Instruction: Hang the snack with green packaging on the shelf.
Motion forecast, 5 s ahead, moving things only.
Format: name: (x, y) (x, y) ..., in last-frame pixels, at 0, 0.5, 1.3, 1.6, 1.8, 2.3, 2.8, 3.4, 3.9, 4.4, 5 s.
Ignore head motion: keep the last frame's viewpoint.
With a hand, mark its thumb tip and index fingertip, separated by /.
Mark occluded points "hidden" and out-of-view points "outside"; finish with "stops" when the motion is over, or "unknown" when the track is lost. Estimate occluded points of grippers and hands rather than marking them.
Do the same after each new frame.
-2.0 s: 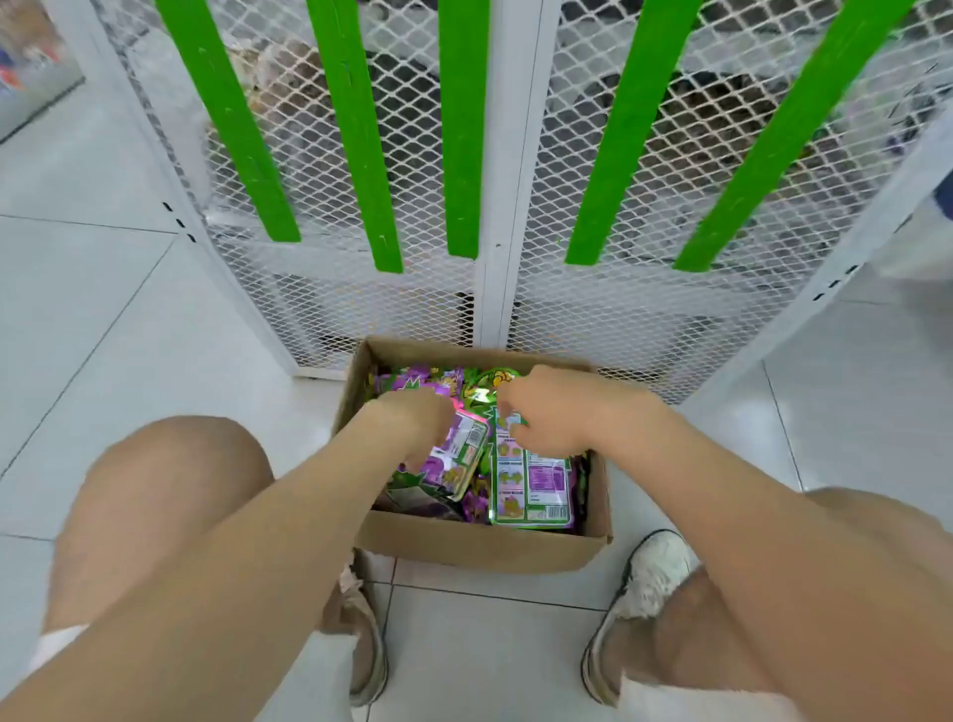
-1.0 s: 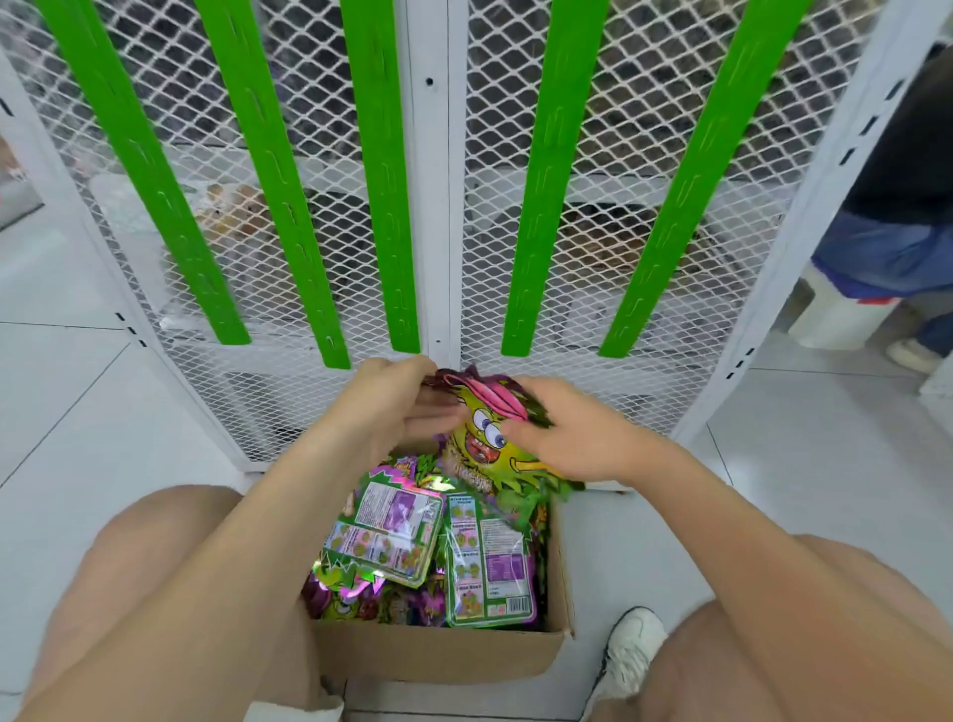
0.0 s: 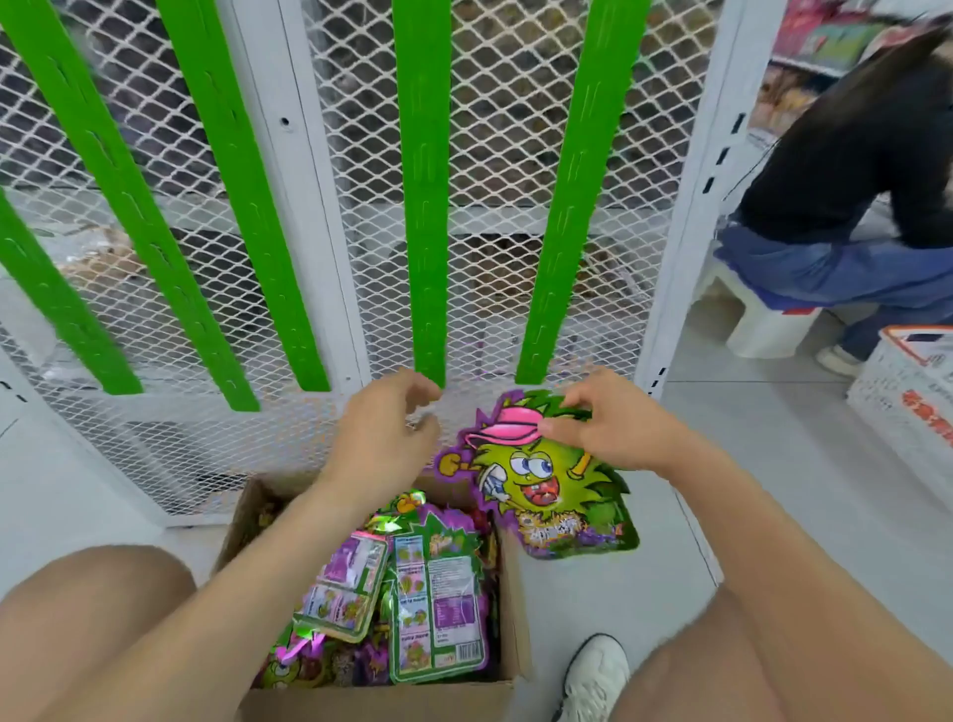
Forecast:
green cartoon snack packet: (539, 476) (586, 450) (581, 428) (583, 462) (580, 471) (579, 500) (582, 505) (566, 483) (555, 496) (531, 491) (498, 438)
left hand: (431, 417)/(442, 397) (548, 338)/(510, 338) (526, 370)/(531, 372) (522, 388)/(526, 409) (536, 397)/(537, 425) (528, 397)/(528, 434) (521, 413)/(513, 438) (542, 405)/(541, 418) (525, 418)/(531, 446) (513, 419)/(502, 443) (400, 552)/(392, 530)
right hand: (538, 424)/(567, 439) (553, 394)/(552, 385) (564, 394)/(556, 377) (565, 409)/(561, 404) (551, 409)/(561, 426) (545, 426)/(573, 445) (553, 445)/(555, 453) (545, 420)/(557, 439) (533, 425)/(561, 444) (526, 445)/(569, 473) (477, 577)/(483, 566)

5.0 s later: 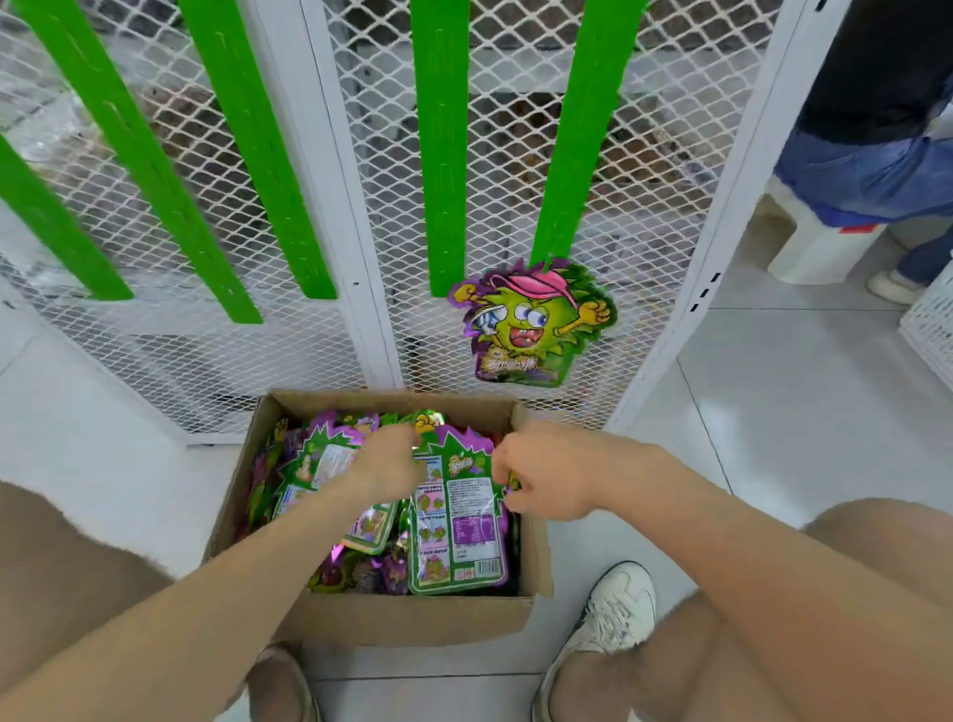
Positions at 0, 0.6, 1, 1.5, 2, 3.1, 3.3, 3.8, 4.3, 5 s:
green cartoon snack packet: (454, 514) (460, 479) (481, 435) (512, 364) (571, 382) (583, 325) (571, 334) (576, 333) (563, 362) (559, 357)
left hand: (421, 468)/(411, 447) (454, 438)/(445, 433) (443, 361)/(448, 358) (478, 291)/(489, 297) (531, 266)/(535, 232) (582, 237)/(564, 276) (578, 241)/(560, 281) (572, 236)/(566, 279) (579, 237)/(567, 268) (570, 252)/(569, 291)
right hand: (504, 492)/(510, 482) (498, 459)/(512, 446) (518, 416)/(502, 398) (535, 293)/(515, 294) (558, 302)/(596, 332) (594, 243)/(599, 250) (581, 251)/(604, 254) (577, 274)/(592, 283) (582, 279)/(582, 263) (590, 263)/(623, 267)

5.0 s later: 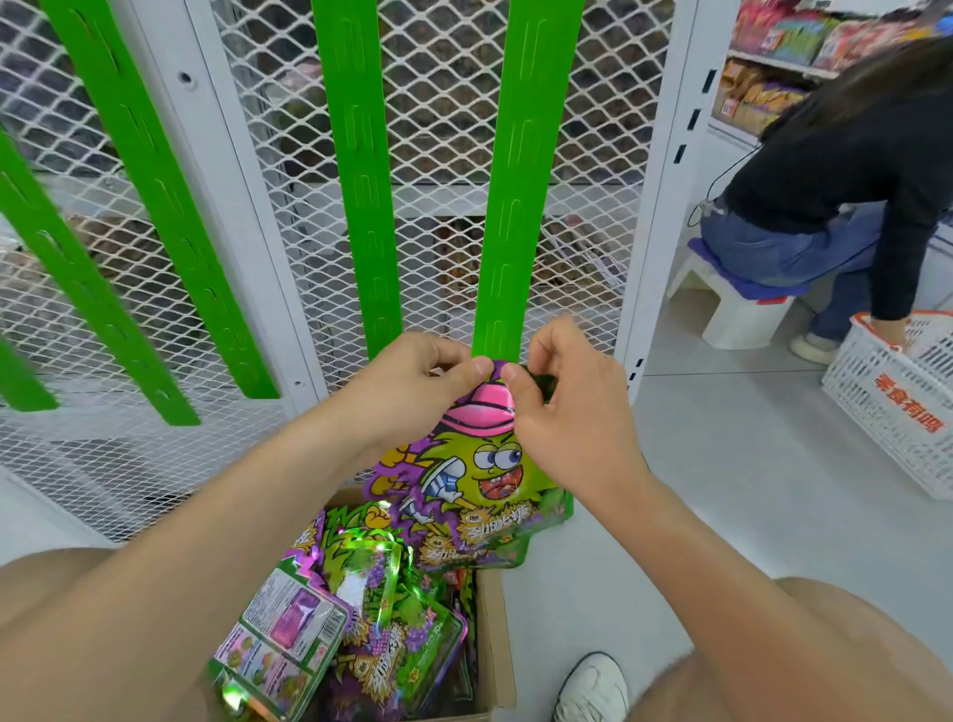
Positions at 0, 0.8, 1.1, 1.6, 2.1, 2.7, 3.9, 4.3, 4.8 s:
green cartoon snack packet: (484, 462) (481, 447) (479, 450) (483, 461) (487, 385) (487, 385) (487, 385) hidden hidden
green cartoon snack packet: (280, 637) (280, 637) (280, 637) (280, 637) (280, 637) (263, 635) (390, 492) (456, 431) (528, 378)
left hand: (491, 360)/(493, 394) (506, 346)/(501, 366) (491, 376)/(485, 402) (490, 395)/(491, 408) (414, 494)/(427, 488) (301, 625)/(331, 588) (351, 329)/(389, 357) (438, 342)/(439, 346) (510, 319)/(510, 281)
right hand: (509, 369)/(536, 374) (512, 373)/(510, 363) (502, 373)/(518, 361) (497, 401)/(527, 391) (446, 535)/(439, 532) (427, 593)/(440, 603) (447, 437)/(452, 430) (508, 356)/(484, 362) (549, 322)/(534, 340)

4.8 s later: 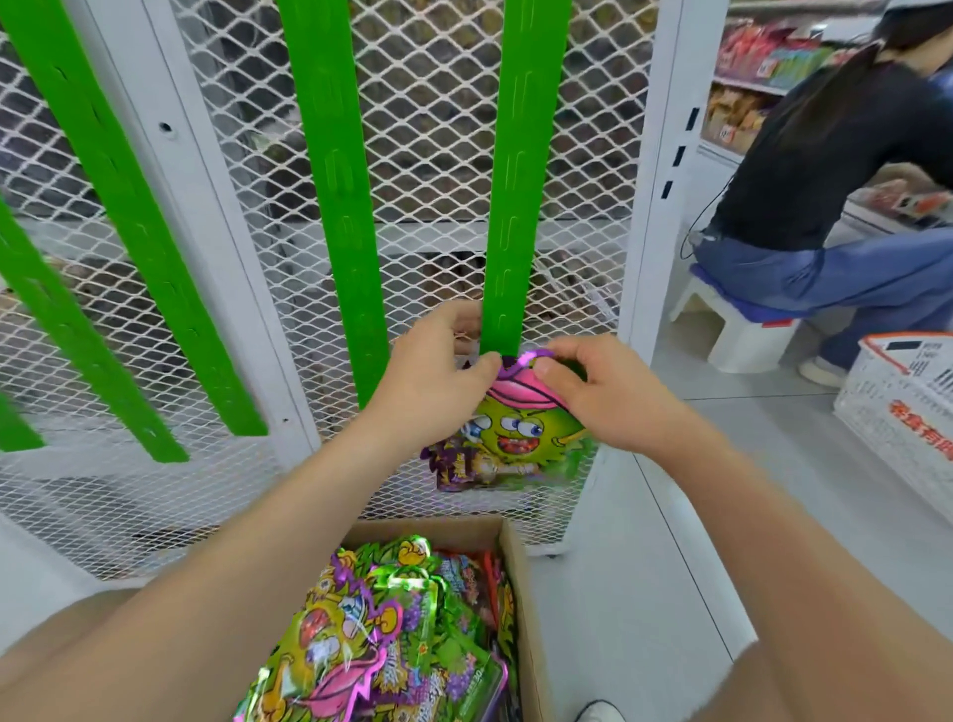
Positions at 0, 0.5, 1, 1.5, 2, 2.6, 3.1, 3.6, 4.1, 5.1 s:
green cartoon snack packet: (514, 421) (523, 411) (484, 445) (473, 446) (471, 424) (471, 424) (471, 424) (471, 424) (471, 424) hidden
green cartoon snack packet: (325, 643) (325, 643) (325, 643) (325, 643) (316, 675) (371, 650) (425, 506) (501, 371) (526, 366) (502, 416)
left hand: (497, 357)/(496, 318) (504, 321)/(506, 355) (477, 338)/(466, 379) (469, 369)/(474, 376) (382, 613)/(389, 590) (386, 596)/(383, 574) (355, 460)/(362, 453) (451, 341)/(465, 272) (526, 306)/(527, 282) (493, 326)/(482, 356)
right hand: (537, 359)/(522, 377) (534, 328)/(536, 316) (495, 340)/(515, 330) (491, 381)/(512, 371) (433, 619)/(426, 596) (413, 581)/(422, 569) (467, 420)/(468, 404) (547, 294)/(532, 292) (562, 279)/(549, 275) (523, 322)/(535, 342)

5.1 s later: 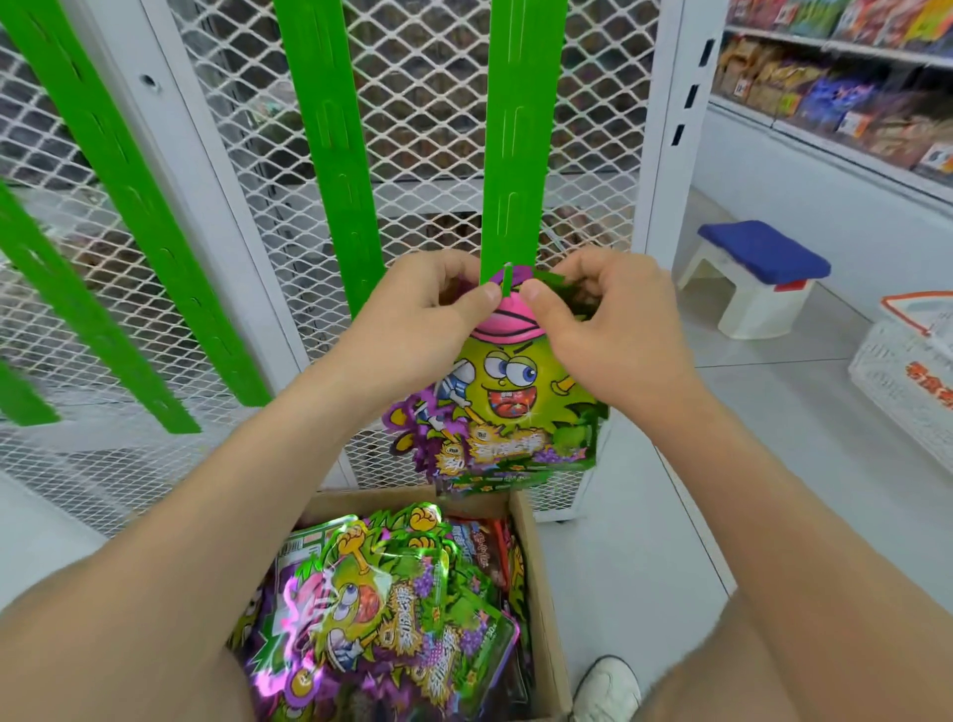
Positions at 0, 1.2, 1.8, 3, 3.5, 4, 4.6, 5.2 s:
green cartoon snack packet: (509, 380) (508, 321) (508, 321) (508, 321) hidden hidden hidden hidden
green cartoon snack packet: (365, 607) (390, 614) (429, 510) (530, 280) (494, 314) (479, 322) stops
green cartoon snack packet: hidden hidden (404, 627) (404, 627) (404, 627) (404, 627) (415, 614) (432, 480)
left hand: (497, 283)/(487, 315) (354, 582)/(339, 538) (384, 437)/(385, 412) (518, 163)/(503, 213) (486, 202)/(489, 228) (380, 524)/(388, 522) (413, 561)/(401, 550) (415, 395)/(425, 411)
right hand: (529, 279)/(541, 299) (432, 537)/(442, 527) (456, 445)/(455, 406) (543, 184)/(563, 140) (517, 229)/(548, 202) (424, 509)/(415, 507) (440, 529)/(454, 523) (434, 415)/(442, 411)

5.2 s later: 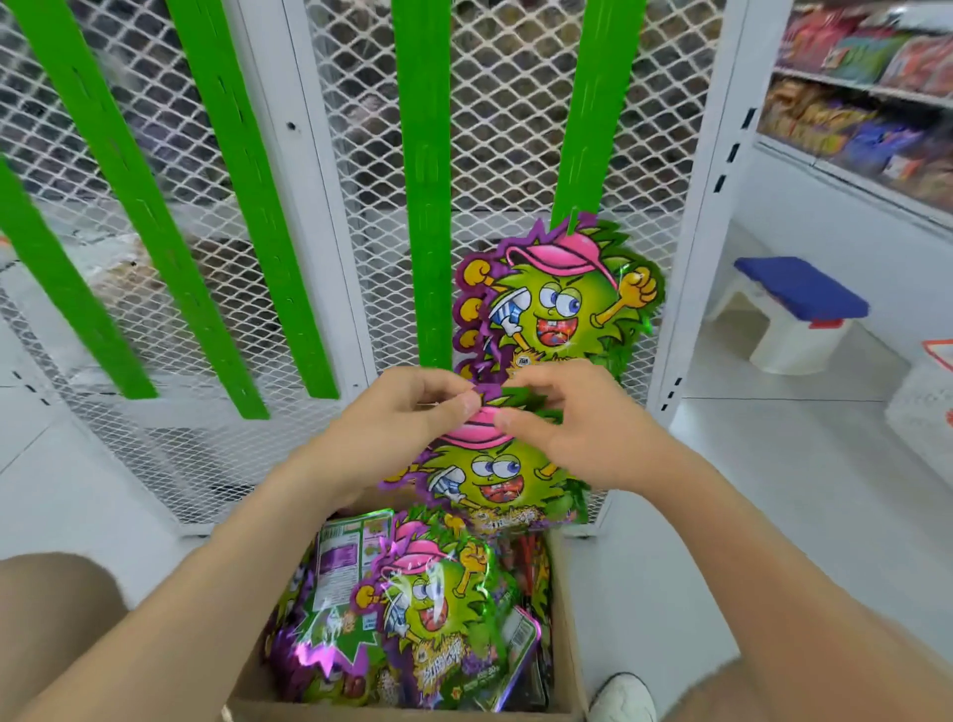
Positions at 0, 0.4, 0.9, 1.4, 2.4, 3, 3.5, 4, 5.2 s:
green cartoon snack packet: (488, 469) (565, 285) (596, 249) (595, 247) (560, 292) stops
green cartoon snack packet: (432, 607) (432, 607) (432, 607) (432, 607) (432, 607) (444, 620) (464, 524) (506, 380) (607, 195)
left hand: (475, 397)/(482, 411) (542, 201)/(545, 169) (585, 195)/(592, 164) (589, 142)/(561, 192) (450, 407)/(466, 391) (437, 564)/(418, 557) (443, 454)/(446, 466) (484, 280)/(481, 281) (598, 100)/(574, 134)
right hand: (492, 415)/(497, 412) (572, 192)/(584, 209) (635, 151)/(635, 173) (637, 135)/(647, 168) (471, 440)/(475, 435) (472, 498)/(471, 503) (470, 450)/(510, 457) (508, 290)/(519, 299) (633, 68)/(661, 52)

